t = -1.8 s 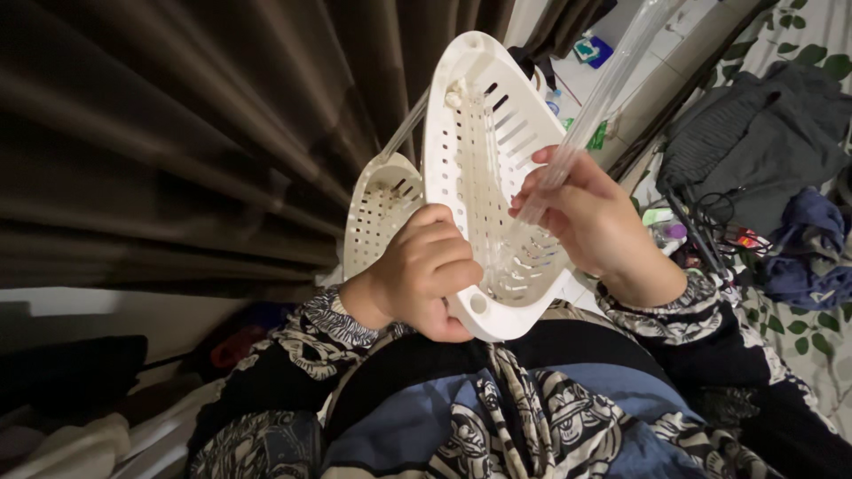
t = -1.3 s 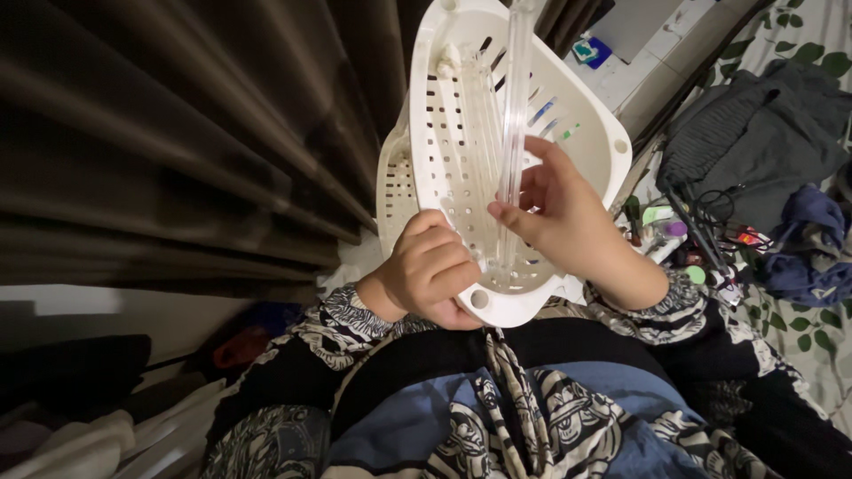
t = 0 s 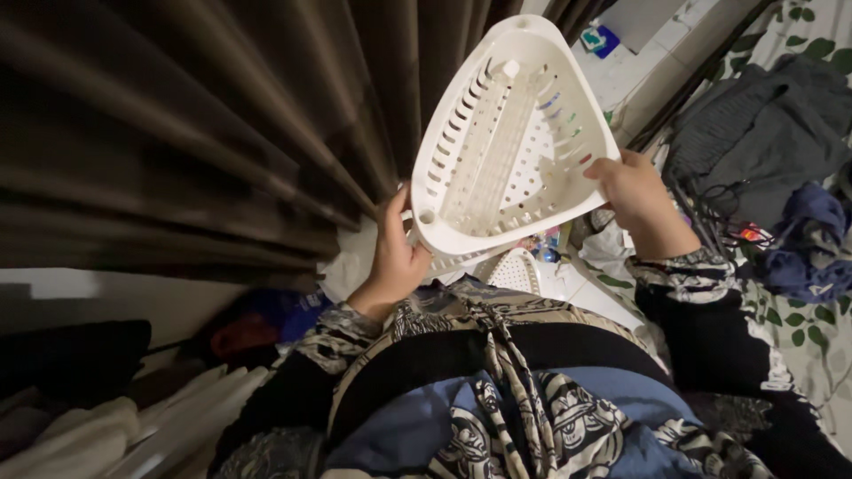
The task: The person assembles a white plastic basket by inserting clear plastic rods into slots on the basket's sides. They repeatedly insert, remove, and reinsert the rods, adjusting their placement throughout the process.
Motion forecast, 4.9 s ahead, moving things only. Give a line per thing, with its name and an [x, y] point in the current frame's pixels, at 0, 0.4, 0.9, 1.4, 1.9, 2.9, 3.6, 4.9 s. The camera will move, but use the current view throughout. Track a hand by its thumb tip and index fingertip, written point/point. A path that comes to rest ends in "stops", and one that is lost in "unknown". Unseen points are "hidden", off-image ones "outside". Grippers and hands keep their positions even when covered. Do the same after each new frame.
white triangular plastic basket: [513, 140] [505, 145] [539, 156] [506, 187] [491, 195] [479, 179] [488, 194] [471, 199]
white triangular basket with attached rods: hidden hidden hidden hidden [564, 250] [620, 212] [624, 210] [604, 202]
bunch of clear plastic rods: [493, 153] [485, 155] [515, 165] [490, 187] [478, 195] [464, 167] [442, 126] [479, 129]
left hand: [442, 231]/[405, 182] [436, 226]/[395, 194] [444, 261]/[428, 196] [445, 258]/[449, 203] [429, 276]/[429, 227] [495, 199]/[464, 163] [488, 177]/[472, 152] [512, 209]/[483, 142]
right hand: [592, 168]/[590, 158] [588, 183]/[580, 167] [619, 197]/[615, 177] [606, 194]/[586, 181] [578, 180]/[579, 157] [557, 171]/[560, 142] [538, 178]/[543, 147] [508, 196]/[552, 191]

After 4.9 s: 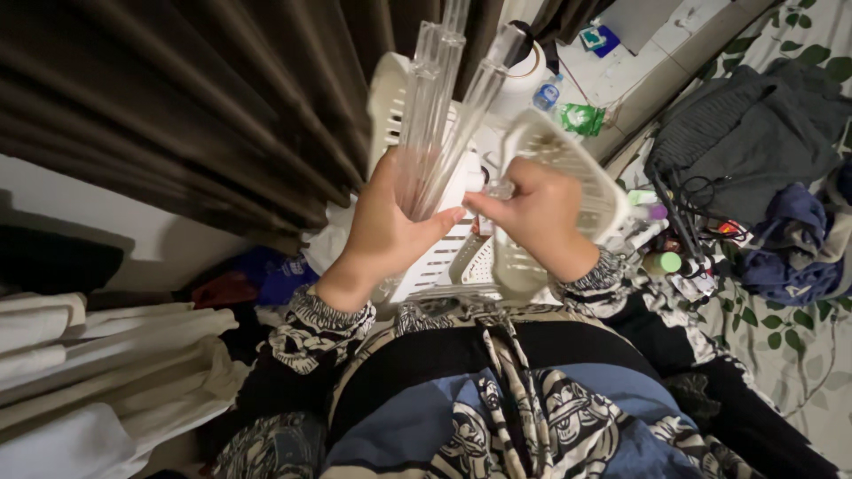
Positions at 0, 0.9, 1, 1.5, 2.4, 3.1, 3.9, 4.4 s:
white triangular plastic basket: [429, 200] [428, 186] [430, 182] [429, 175] [438, 169] [441, 191] [443, 212] [436, 209]
white triangular basket with attached rods: [559, 206] [567, 193] [579, 189] [601, 174] [572, 181] [577, 221] stops
bunch of clear plastic rods: [433, 133] [408, 193] [399, 191] [350, 143] [398, 108] [411, 175] [440, 164] [437, 161]
left hand: [464, 212]/[437, 146] [437, 253]/[410, 198] [426, 260]/[405, 205] [400, 165]/[391, 155] [439, 189]/[444, 156] [436, 251]/[439, 204] [453, 234]/[447, 189] [451, 228]/[445, 179]
right hand: [468, 197]/[511, 193] [483, 246]/[499, 220] [480, 257]/[503, 231] [477, 265]/[500, 240] [476, 263]/[471, 259] [490, 126]/[486, 95] [488, 162]/[505, 149] [484, 158]/[504, 137]

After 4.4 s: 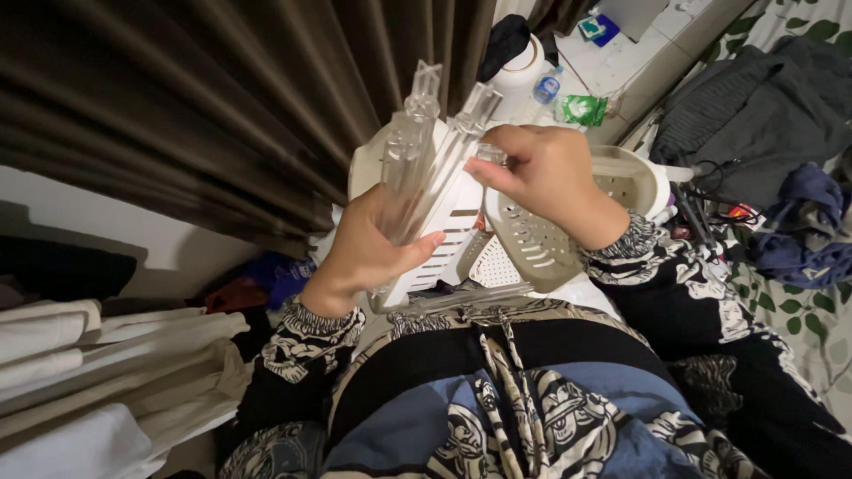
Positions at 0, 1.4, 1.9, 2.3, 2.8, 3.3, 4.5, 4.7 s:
white triangular plastic basket: [426, 220] [421, 232] [421, 229] [419, 223] [408, 200] [400, 186] [440, 152] [440, 139]
white triangular basket with attached rods: [566, 220] [560, 216] [571, 213] [583, 195] [566, 171] [581, 169] [604, 200] [598, 186]
bunch of clear plastic rods: [423, 173] [370, 164] [378, 165] [371, 158] [365, 148] [356, 155] [414, 171] [426, 185]
left hand: [441, 238]/[433, 190] [408, 147]/[415, 156] [411, 149]/[430, 164] [408, 169]/[421, 159] [406, 193]/[411, 168] [402, 219]/[412, 171] [436, 258]/[449, 182] [440, 261]/[452, 191]
right hand: [469, 167]/[488, 145] [465, 260]/[468, 227] [463, 266]/[468, 231] [456, 287]/[460, 261] [460, 315]/[453, 288] [465, 312]/[443, 303] [511, 70]/[518, 21] [519, 53]/[527, 18]

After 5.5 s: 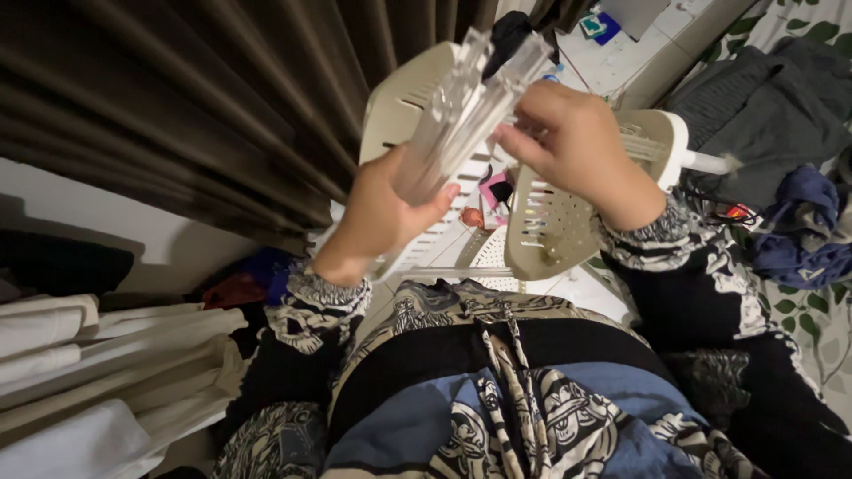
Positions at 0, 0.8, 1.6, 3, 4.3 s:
white triangular plastic basket: [419, 146] [412, 168] [427, 167] [418, 144] [452, 206]
white triangular basket with attached rods: [579, 200] [559, 215] [541, 220] [529, 210] [532, 116]
bunch of clear plastic rods: [450, 126] [450, 155] [370, 134] [414, 104] [504, 240]
left hand: [458, 198]/[446, 150] [457, 220]/[452, 175] [414, 200]/[411, 158] [412, 178]/[404, 160] [483, 254]/[486, 251]
right hand: [492, 131]/[499, 112] [485, 148]/[483, 110] [513, 141]/[534, 141] [572, 194]/[577, 204] [609, 67]/[606, 78]

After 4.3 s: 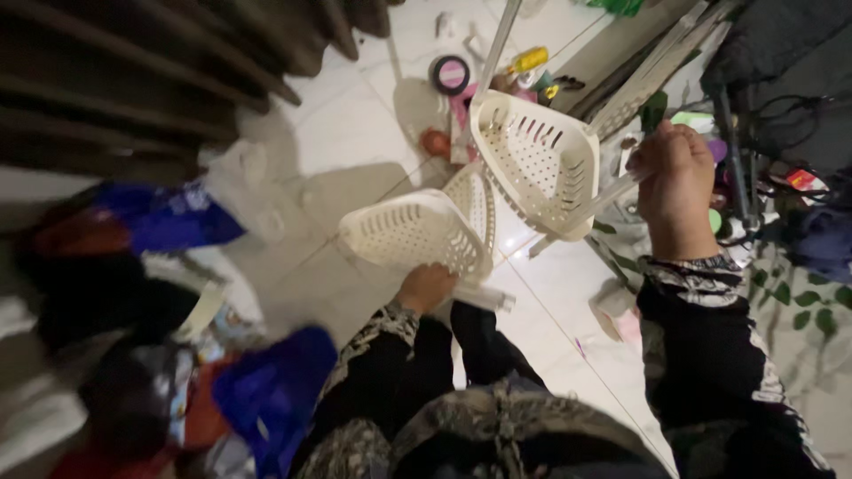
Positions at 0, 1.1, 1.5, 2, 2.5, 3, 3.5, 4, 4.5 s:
white triangular plastic basket: [413, 237] [450, 177] [444, 176] [438, 278] stops
white triangular basket with attached rods: [537, 162] [545, 116] [526, 127] [520, 132] [518, 131] [481, 155] [399, 188] [376, 196] [416, 162]
bunch of clear plastic rods: [473, 293] [497, 179] [502, 193] [475, 198] [456, 232] [462, 240] [451, 246] [434, 256] [434, 256]
left hand: [446, 285]/[450, 279] [496, 212]/[491, 208] [497, 206]/[490, 201] [489, 222]/[477, 216] [478, 256]/[464, 251] [468, 244]/[448, 238] [423, 229]/[396, 225] [408, 235]/[382, 227] [411, 233]/[380, 213]
right hand: [669, 124]/[659, 142] [691, 112]/[666, 129] [676, 125]/[653, 147] [675, 108]/[659, 127] [680, 106]/[658, 128] [664, 138]/[636, 163] [546, 170]/[547, 164] [455, 213]/[458, 203] [486, 169]/[473, 164]

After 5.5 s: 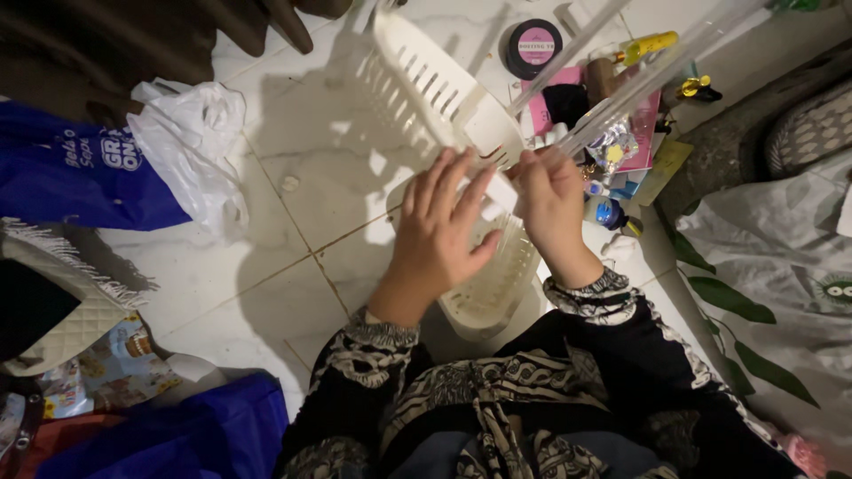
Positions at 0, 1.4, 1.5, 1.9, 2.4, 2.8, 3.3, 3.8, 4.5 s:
white triangular basket with attached rods: [439, 113] [403, 109] [402, 115] [387, 98] [422, 158] outside outside [573, 436] outside
left hand: [498, 230]/[490, 165] [490, 213]/[445, 166] [491, 217]/[447, 167] [498, 232]/[439, 174] [507, 355]/[436, 275] outside/[482, 343] outside/[511, 386] [514, 435]/[482, 312] outside
right hand: [530, 157]/[524, 171] [571, 119]/[562, 169] [581, 117]/[563, 168] [589, 129]/[589, 192] [638, 298]/[626, 338] outside outside outside unknown

